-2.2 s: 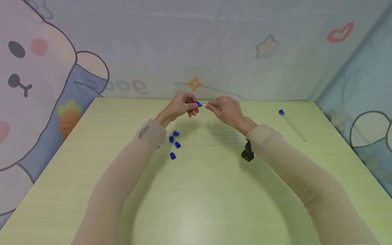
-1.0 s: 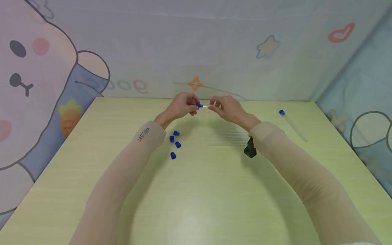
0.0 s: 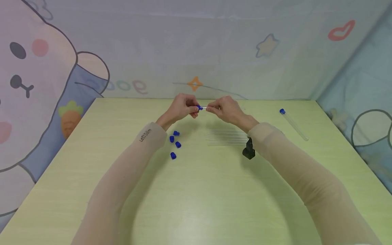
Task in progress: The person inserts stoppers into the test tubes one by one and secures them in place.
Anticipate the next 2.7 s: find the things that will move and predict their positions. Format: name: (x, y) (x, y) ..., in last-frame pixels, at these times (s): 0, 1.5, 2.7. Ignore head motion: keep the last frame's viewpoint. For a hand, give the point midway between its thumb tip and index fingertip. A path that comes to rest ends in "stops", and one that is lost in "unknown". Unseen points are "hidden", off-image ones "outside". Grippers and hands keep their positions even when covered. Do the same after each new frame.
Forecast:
blue stopper: (200, 108) (211, 94) (256, 90)
clear test tube: (222, 109) (232, 102) (270, 106)
left hand: (198, 109) (182, 123) (179, 132)
right hand: (205, 110) (217, 100) (256, 100)

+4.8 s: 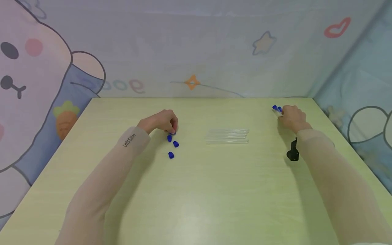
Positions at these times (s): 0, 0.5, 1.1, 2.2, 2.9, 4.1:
right hand: (275, 116) (274, 118) (274, 115) (250, 106) (233, 110) (223, 127)

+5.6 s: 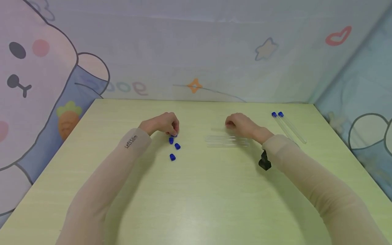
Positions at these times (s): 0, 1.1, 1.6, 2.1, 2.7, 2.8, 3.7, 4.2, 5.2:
blue stopper: (175, 135) (175, 135) (175, 135) (174, 135) (177, 130) (178, 127) (182, 114) (186, 110) (193, 108)
clear test tube: (232, 129) (237, 105) (236, 107) (237, 108) (238, 107) (238, 107) (235, 106) (232, 106) (228, 106)
left hand: (176, 134) (176, 133) (175, 134) (175, 134) (176, 130) (177, 128) (182, 116) (185, 113) (191, 111)
right hand: (224, 126) (225, 107) (223, 108) (225, 108) (225, 108) (225, 108) (222, 107) (220, 107) (216, 107)

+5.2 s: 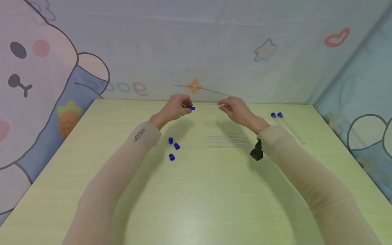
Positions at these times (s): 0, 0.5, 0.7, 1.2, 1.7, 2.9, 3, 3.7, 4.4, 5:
blue stopper: (192, 108) (194, 108) (194, 108) (197, 108) (198, 108) (200, 109) stops
left hand: (191, 111) (193, 110) (193, 110) (195, 110) (197, 110) stops

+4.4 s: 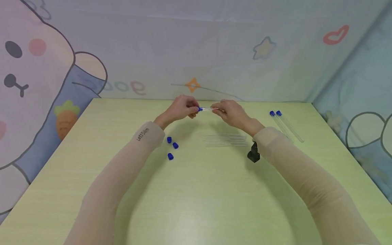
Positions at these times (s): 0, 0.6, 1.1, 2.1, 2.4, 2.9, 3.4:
blue stopper: (200, 109) (200, 108) (201, 108) (206, 102) (214, 99) (232, 94) (248, 95)
clear test tube: (222, 109) (223, 107) (223, 106) (228, 106) (235, 105) (250, 107) (264, 111)
left hand: (198, 110) (198, 109) (199, 109) (193, 109) (189, 113) (181, 122) (172, 131)
right hand: (209, 111) (209, 109) (209, 110) (215, 106) (223, 104) (238, 103) (251, 105)

